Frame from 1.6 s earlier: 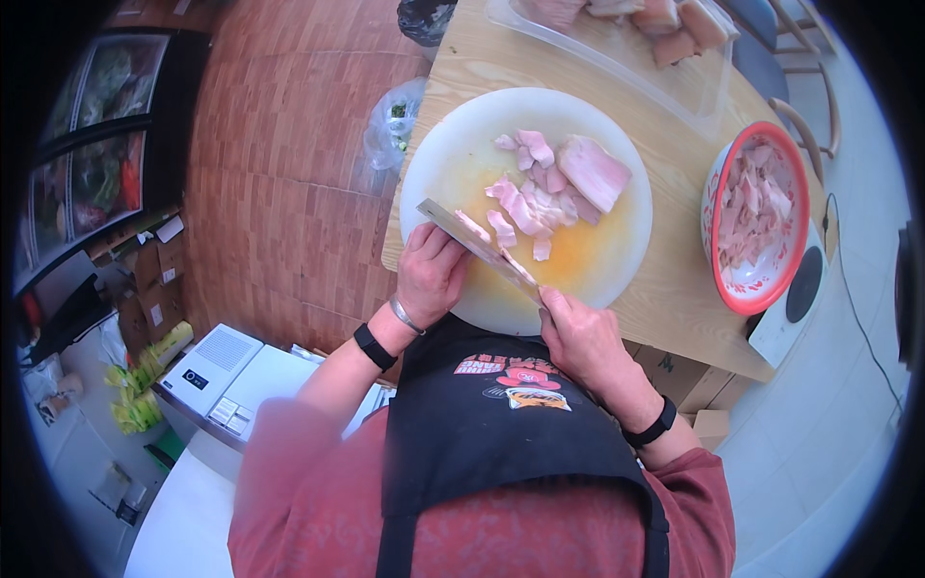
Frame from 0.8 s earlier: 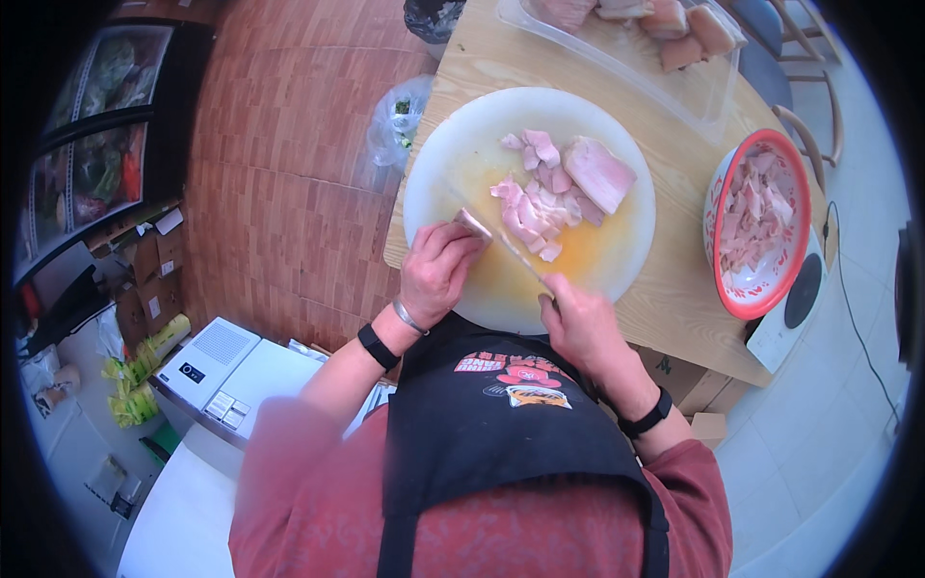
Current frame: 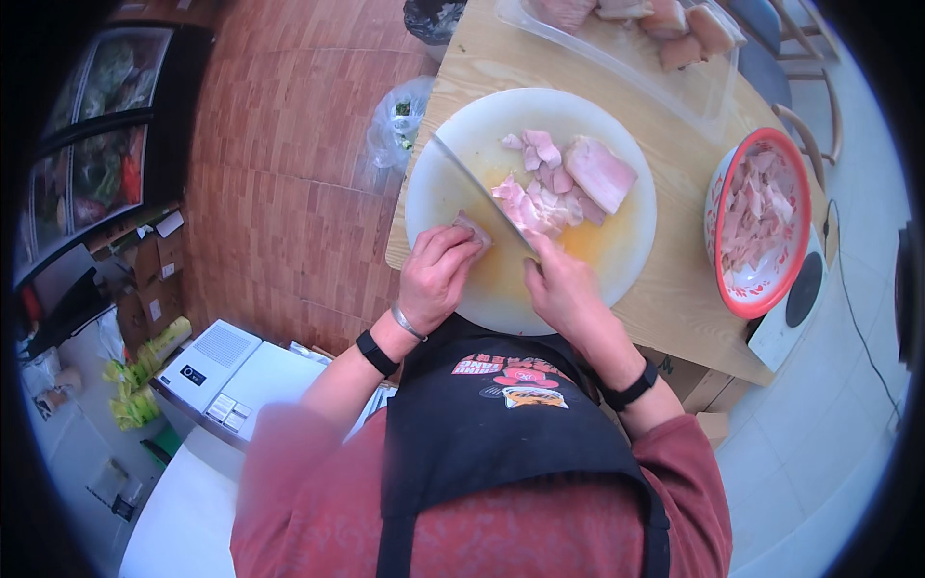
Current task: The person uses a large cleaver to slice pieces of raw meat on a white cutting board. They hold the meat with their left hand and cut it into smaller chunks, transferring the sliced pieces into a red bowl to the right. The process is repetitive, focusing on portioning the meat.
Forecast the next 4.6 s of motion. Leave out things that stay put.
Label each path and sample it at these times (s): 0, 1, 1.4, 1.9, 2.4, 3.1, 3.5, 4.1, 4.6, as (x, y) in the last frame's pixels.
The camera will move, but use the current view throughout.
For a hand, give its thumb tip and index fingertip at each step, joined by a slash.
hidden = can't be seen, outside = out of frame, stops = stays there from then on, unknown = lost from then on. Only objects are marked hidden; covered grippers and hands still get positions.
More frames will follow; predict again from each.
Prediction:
steel cleaver: (483, 194) (505, 216) (483, 254) (467, 216) (482, 256) (496, 220) (479, 254) (500, 230) (453, 234)
right hand: (529, 263)/(531, 249) (544, 290)/(545, 268) (549, 325)/(548, 307) (522, 276)/(528, 268) (549, 325)/(551, 311) (545, 290)/(549, 279) (549, 324)/(551, 309) (553, 302)/(554, 288) (526, 298)/(526, 285)

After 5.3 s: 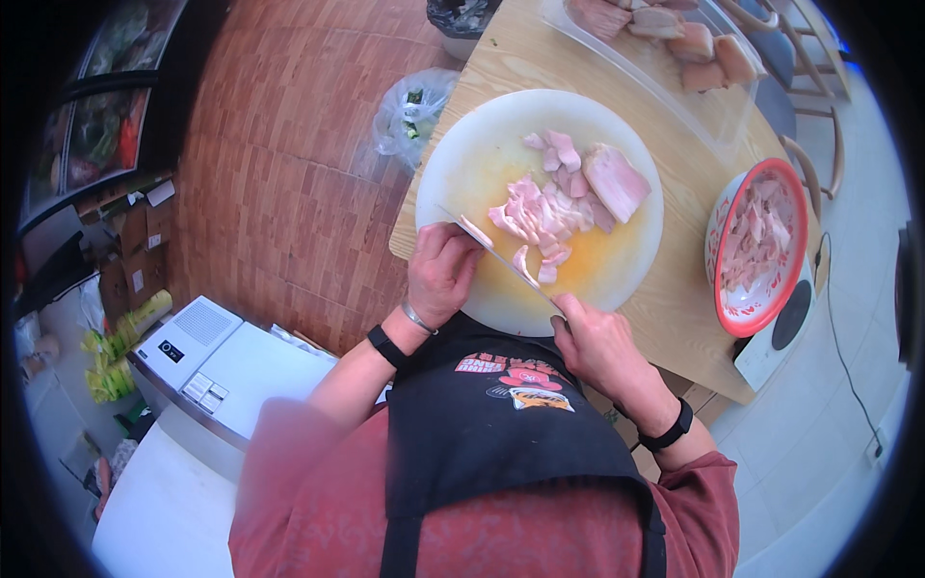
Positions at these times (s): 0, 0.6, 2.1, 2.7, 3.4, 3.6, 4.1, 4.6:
steel cleaver: (497, 256) (505, 228) (489, 242) (494, 230) (478, 229) (462, 216) (484, 220) (480, 226)
left hand: (474, 250)/(476, 241) (469, 252)/(475, 244) (474, 253)/(475, 245) (473, 254)/(473, 246) (474, 254)/(472, 245) (474, 255)/(472, 247) (452, 245)/(458, 239) (457, 250)/(461, 244)
right hand: (559, 324)/(561, 310) (556, 300)/(557, 282) (554, 311)/(557, 294) (551, 302)/(556, 288) (537, 296)/(541, 280) (513, 278)/(516, 257) (532, 286)/(537, 275) (532, 294)/(531, 275)

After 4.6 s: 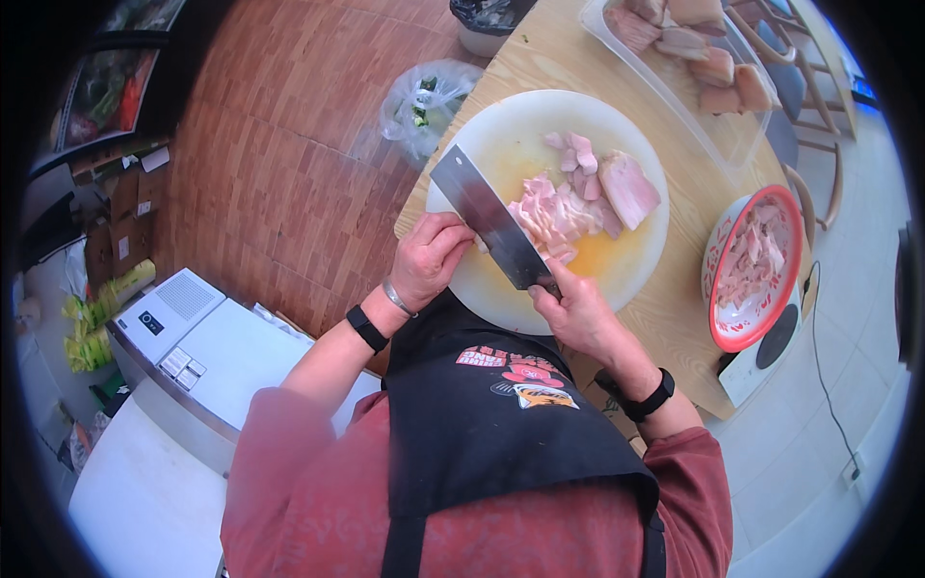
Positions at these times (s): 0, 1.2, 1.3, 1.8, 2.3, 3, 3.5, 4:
steel cleaver: (488, 218) (653, 244) (651, 259) (621, 275) (588, 269) (575, 281) (714, 348) (596, 287)
pile of pork slices: (558, 212) (576, 227) (568, 223) (557, 203) (557, 239) (578, 238) (754, 248) (752, 249)
block of pork belly: (629, 189) (650, 201) stops
left hand: (463, 240)/(468, 235) (602, 181)/(621, 152) (605, 182)/(624, 146) (595, 146)/(584, 130) (549, 291)/(564, 228) (593, 280)/(623, 256) (755, 262)/(770, 248) (487, 245)/(500, 219)
right hand: (535, 291)/(535, 272) (623, 308)/(620, 309) (620, 316)/(618, 320) (593, 324)/(590, 326) (564, 322)/(561, 323) (562, 336)/(558, 332) (680, 393)/(678, 394) (586, 352)/(582, 347)

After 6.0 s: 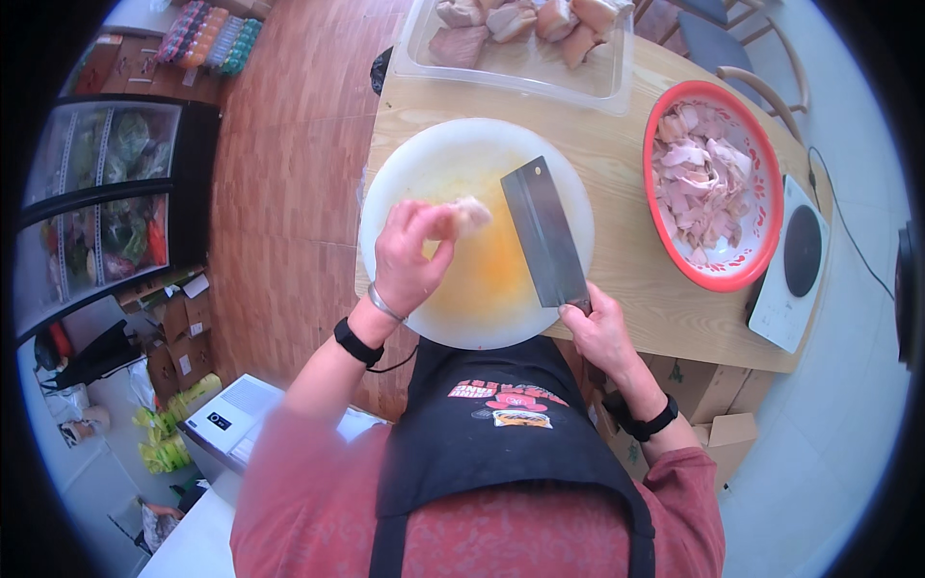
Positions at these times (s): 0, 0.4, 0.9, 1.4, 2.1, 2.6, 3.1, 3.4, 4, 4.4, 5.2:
steel cleaver: (545, 236) (505, 249) (484, 268) (466, 247) (458, 213) (457, 234) (477, 255) (474, 213) (453, 232) (528, 198) (596, 214)
block of pork belly: (460, 218) (465, 245) (469, 238) (466, 235) (467, 246) (465, 253) (463, 254) (462, 247) (463, 254) (465, 257) (458, 265)
bunch of pork strips: hidden hidden hidden hidden (470, 211) (470, 211) (470, 211) (470, 211) (470, 211) (470, 211) (524, 248)
left hand: (446, 237)/(452, 218) (454, 272)/(462, 255) (457, 259)/(466, 239) (458, 262)/(467, 247) (463, 262)/(470, 248) (463, 262)/(470, 249) (462, 261)/(465, 248) (460, 262)/(465, 250) (461, 260)/(467, 249) (465, 272)/(468, 247) (514, 240)/(517, 236)
right hand: (564, 307)/(559, 293) (550, 313)/(556, 310) (536, 339)/(537, 331) (520, 309)/(521, 305) (508, 278)/(512, 274) (514, 291)/(520, 287) (527, 311)/(532, 306) (513, 277)/(522, 270) (510, 286)/(516, 278) (547, 263)/(547, 266) (584, 282)/(585, 286)

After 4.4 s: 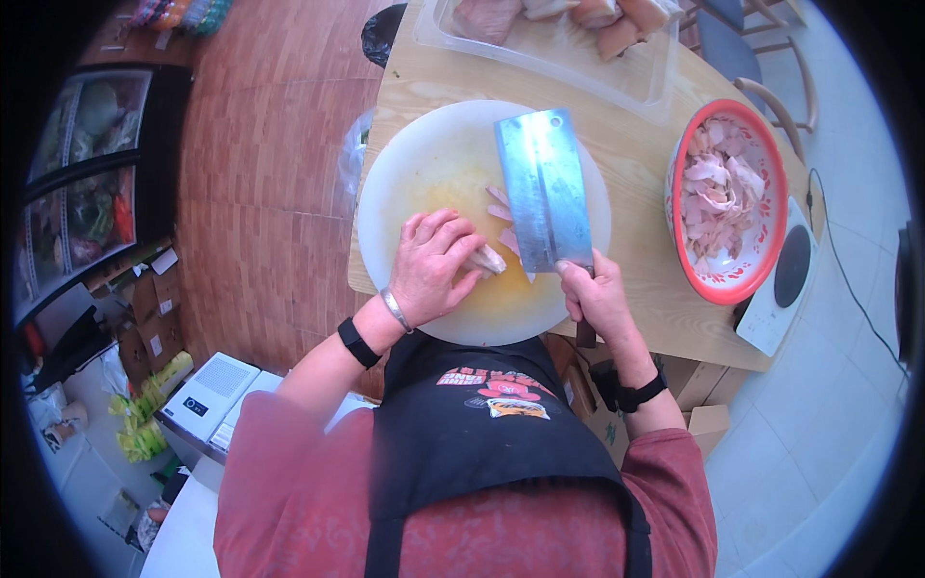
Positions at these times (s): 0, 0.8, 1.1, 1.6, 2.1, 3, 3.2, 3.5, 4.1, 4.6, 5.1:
steel cleaver: (545, 192) (614, 217) (603, 225) (544, 229) (520, 169) (480, 265) (480, 268) (481, 266) (482, 263) (468, 214) (441, 226)
block of pork belly: (480, 256) (472, 264) (469, 267) (469, 267) (469, 267) (463, 246) (463, 244) (462, 241) (464, 246) stops
bunch of pork strips: (503, 220) (547, 253) (540, 187) (509, 210) (482, 189) stops
left hand: (472, 267)/(480, 241) (525, 234)/(529, 230) (507, 181)/(506, 179) (492, 221)/(488, 203) (476, 204)/(471, 172) (459, 264)/(465, 245) (460, 261)/(468, 239) (462, 260)/(470, 240) (465, 263)/(467, 251) stops
right hand: (561, 263)/(559, 265) (596, 285)/(596, 289) (587, 296)/(586, 297) (549, 309)/(558, 303) (544, 246)/(552, 240) (543, 333)/(545, 327) (547, 338)/(546, 331) (550, 335)/(549, 328) (549, 327)/(553, 321) (522, 286)/(527, 280) (507, 286)/(516, 284)

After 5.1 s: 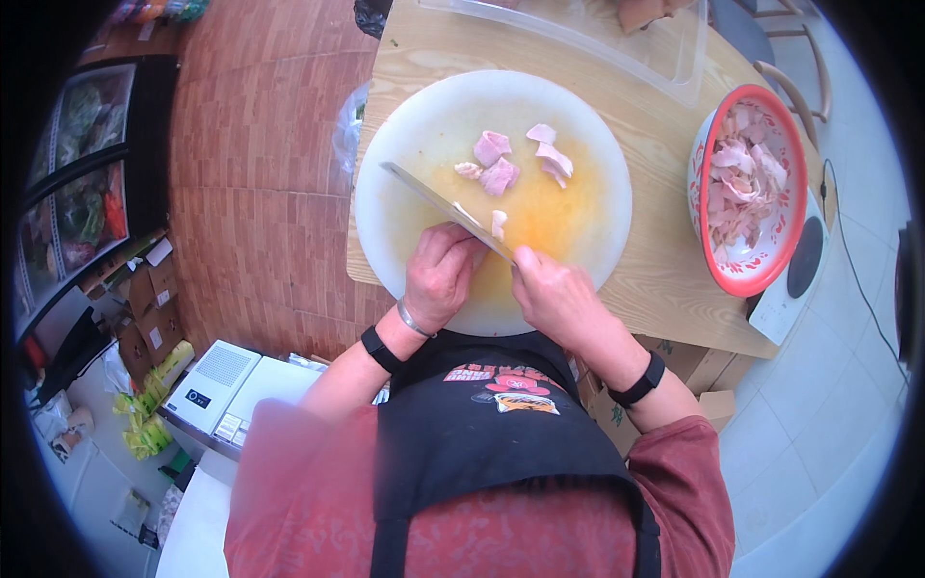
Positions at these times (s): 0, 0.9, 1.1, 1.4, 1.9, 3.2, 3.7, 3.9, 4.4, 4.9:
steel cleaver: (447, 210) (479, 216) (491, 256) (449, 197) (489, 256) (487, 256) (447, 189) (486, 250) (445, 198) (475, 256)
left hand: (470, 253)/(477, 239) (466, 256)/(473, 244) (467, 256)/(474, 242) (465, 258)/(473, 245) (463, 256)/(470, 244) (462, 260)/(466, 248) (463, 260)/(467, 250) stops
right hand: (520, 274)/(529, 272) (539, 289)/(546, 285) (558, 326)/(563, 318) (514, 263)/(523, 261) (555, 322)/(559, 313) (559, 318)/(566, 314) (512, 259)/(517, 254) (551, 304)/(556, 299) (515, 265)/(519, 259) (552, 311)/(555, 303)

